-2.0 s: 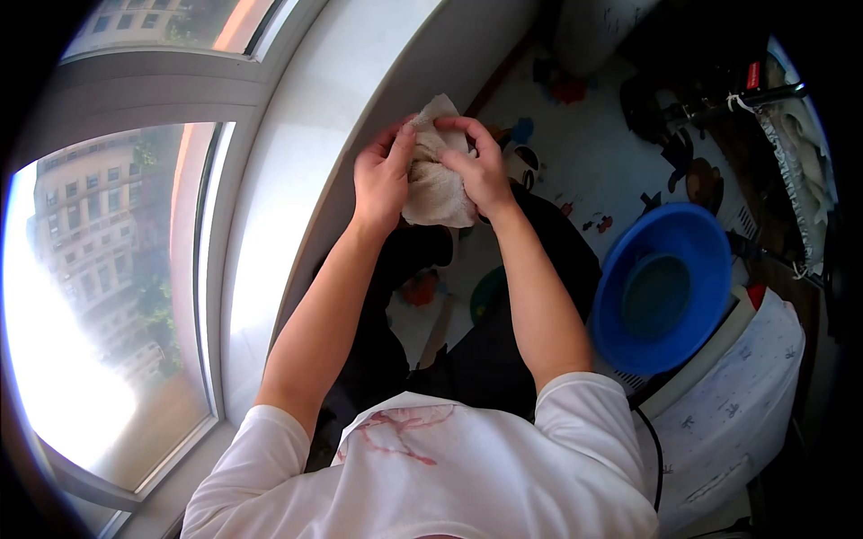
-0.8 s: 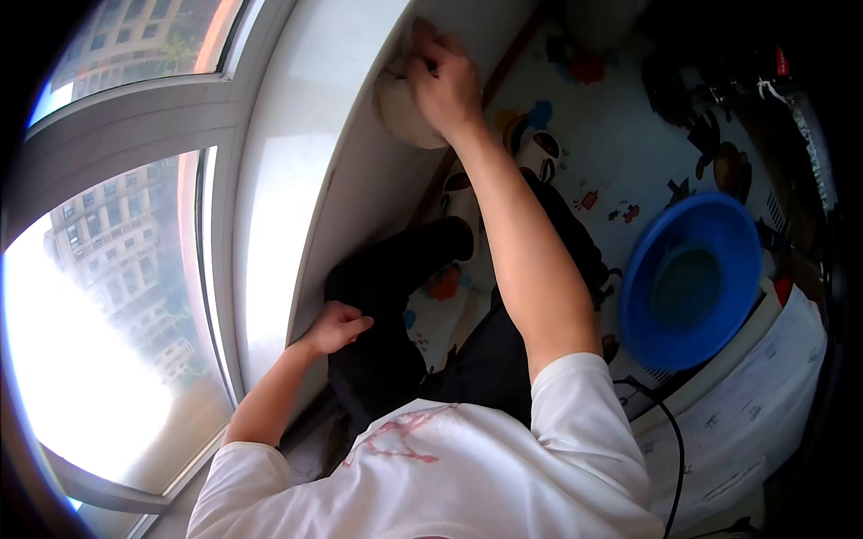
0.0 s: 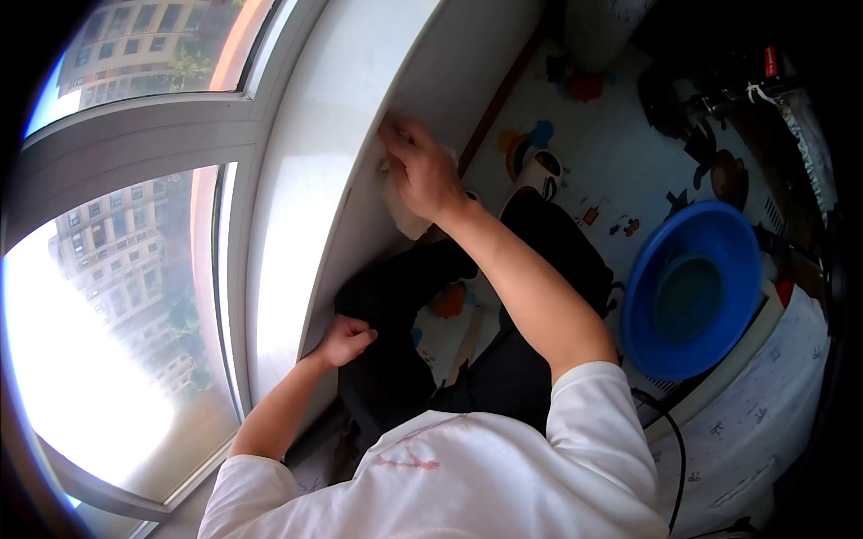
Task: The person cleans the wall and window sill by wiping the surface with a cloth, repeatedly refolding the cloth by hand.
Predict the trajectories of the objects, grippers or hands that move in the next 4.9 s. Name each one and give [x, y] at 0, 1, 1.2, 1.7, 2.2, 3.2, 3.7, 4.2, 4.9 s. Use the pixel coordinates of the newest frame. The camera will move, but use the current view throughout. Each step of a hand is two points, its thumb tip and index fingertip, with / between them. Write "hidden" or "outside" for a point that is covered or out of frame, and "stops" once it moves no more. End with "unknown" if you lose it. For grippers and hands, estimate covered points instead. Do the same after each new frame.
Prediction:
off-white cleaning cloth: [405, 202] [374, 241] [433, 117] [336, 315] [376, 127] [252, 245] [432, 301] [444, 274] [454, 263]
left hand: [375, 331]/[358, 349] [365, 326]/[358, 346] [364, 327]/[356, 345] [360, 327]/[353, 343] [356, 326]/[352, 343] [359, 334]/[358, 319] [394, 260]/[427, 250] [421, 255]/[456, 250] [432, 261]/[462, 257]
right hand: [398, 147]/[381, 115] [326, 204]/[308, 186] [384, 32]/[384, 17] [306, 225]/[291, 211] [296, 65]/[287, 58] [273, 231]/[264, 236] [443, 265]/[455, 257] [446, 235]/[447, 220] [455, 203]/[454, 191]

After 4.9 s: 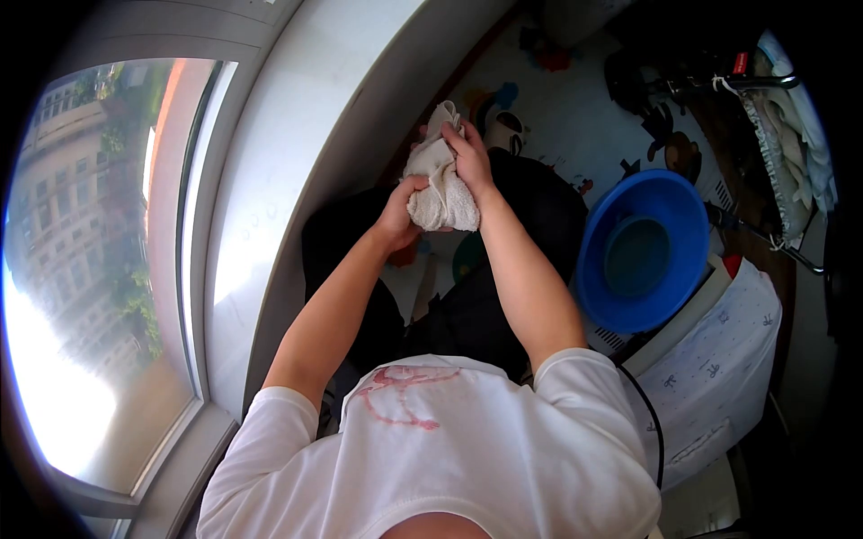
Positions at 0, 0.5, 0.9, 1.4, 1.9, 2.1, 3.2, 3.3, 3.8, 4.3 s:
off-white cleaning cloth: [440, 182] [454, 138] [432, 112] [421, 112] [422, 111] [422, 113] [422, 108] [423, 108] [429, 104] [430, 106]
left hand: [421, 176]/[446, 179] [342, 245]/[342, 261] [334, 225]/[334, 245] stops
right hand: [448, 125]/[443, 118] [472, 86]/[476, 86] [443, 61]/[442, 69] [438, 58]/[433, 71] [436, 62]/[431, 70] [433, 65]/[434, 75] [439, 59]/[434, 68] [438, 60]/[433, 70] [438, 59]/[439, 63] [439, 60]/[440, 65]

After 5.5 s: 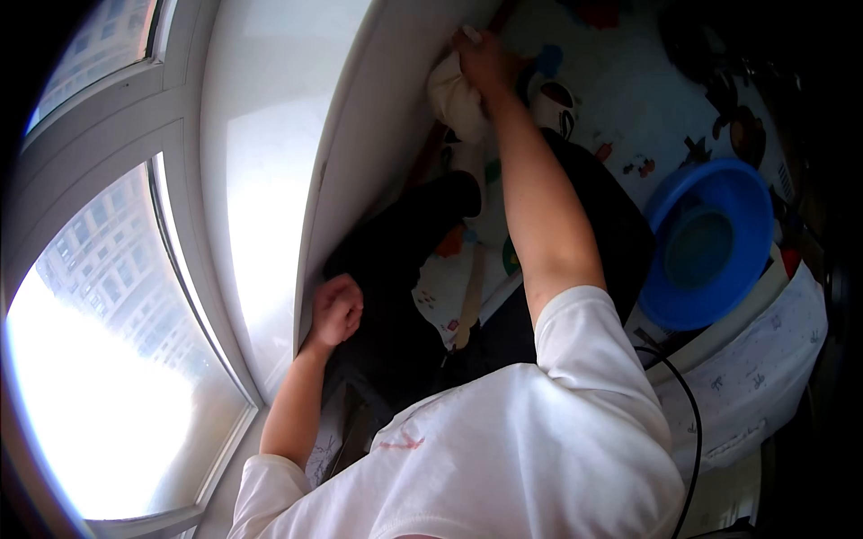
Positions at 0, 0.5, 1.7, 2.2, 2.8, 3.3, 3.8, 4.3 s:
right hand: [454, 34]/[458, 38] [452, 37]/[457, 40] [451, 40]/[454, 44] [451, 40]/[456, 39] [453, 40]/[456, 42] [451, 37]/[454, 43] [452, 42]/[455, 46] [444, 56]/[449, 50]

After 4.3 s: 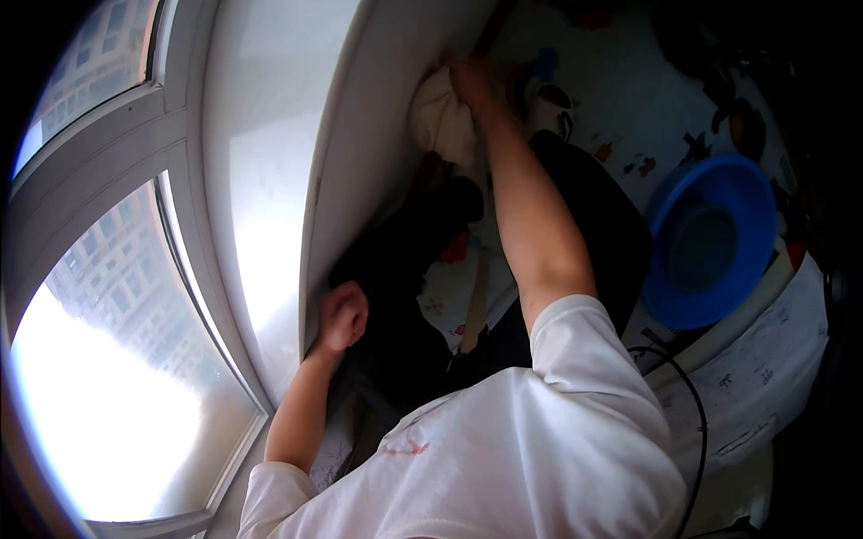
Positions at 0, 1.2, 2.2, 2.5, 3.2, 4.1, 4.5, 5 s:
right hand: [439, 65]/[445, 58] [447, 50]/[453, 49] [447, 48]/[451, 49] [443, 46]/[456, 44] [446, 46]/[455, 47] [443, 52]/[448, 53] [442, 51]/[448, 50] [442, 50]/[439, 58]

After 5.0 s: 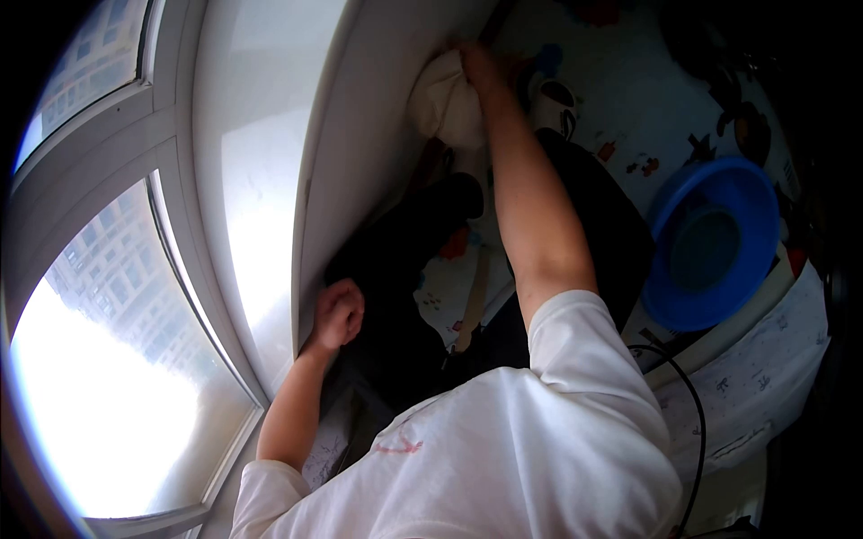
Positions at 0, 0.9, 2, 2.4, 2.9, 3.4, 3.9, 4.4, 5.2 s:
right hand: [443, 44]/[439, 51] [445, 45]/[440, 52] [450, 53]/[436, 48] [445, 42]/[444, 45] [445, 43]/[449, 47] [448, 42]/[454, 39] [446, 39]/[453, 35] [438, 49]/[441, 38] [453, 37]/[457, 37]

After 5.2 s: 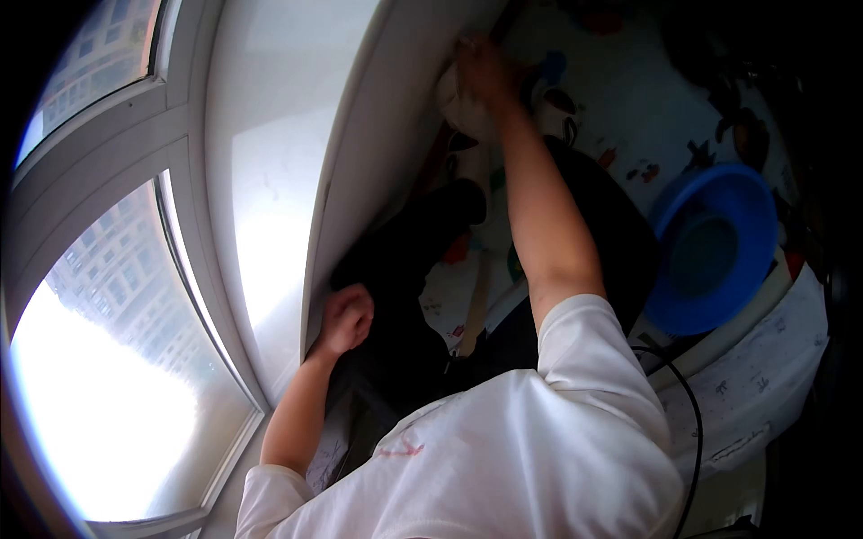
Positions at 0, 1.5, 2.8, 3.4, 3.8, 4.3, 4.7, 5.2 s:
off-white cleaning cloth: [460, 102] [452, 113] [444, 110] [450, 101] [452, 100] [447, 112] [449, 107] [447, 118]
right hand: [460, 46]/[463, 46] [450, 60]/[450, 55] [450, 55]/[451, 53] [455, 50]/[458, 45] [457, 49]/[457, 43] [449, 63]/[449, 51] [450, 62]/[450, 53] [447, 66]/[446, 60]

